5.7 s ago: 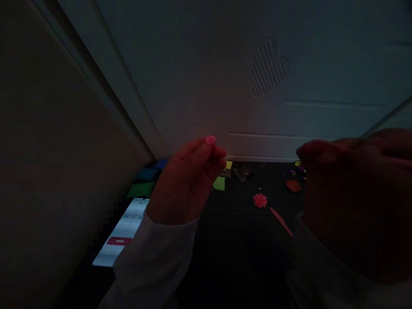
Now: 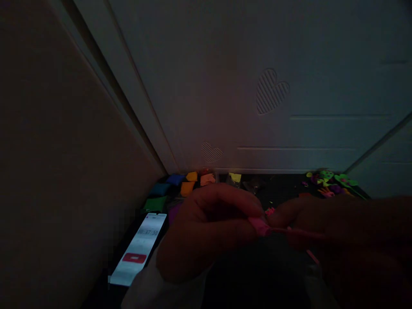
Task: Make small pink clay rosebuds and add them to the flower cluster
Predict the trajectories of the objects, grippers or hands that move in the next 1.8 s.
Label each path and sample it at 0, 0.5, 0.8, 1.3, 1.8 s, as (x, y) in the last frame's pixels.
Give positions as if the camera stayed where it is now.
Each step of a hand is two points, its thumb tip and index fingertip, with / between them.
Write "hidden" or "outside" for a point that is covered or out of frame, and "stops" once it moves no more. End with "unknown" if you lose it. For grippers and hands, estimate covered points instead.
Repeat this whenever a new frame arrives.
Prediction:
left hand: (257, 232)/(256, 216) (261, 236)/(258, 219) (258, 235)/(256, 215) (260, 234)/(260, 218) (264, 235)/(265, 223)

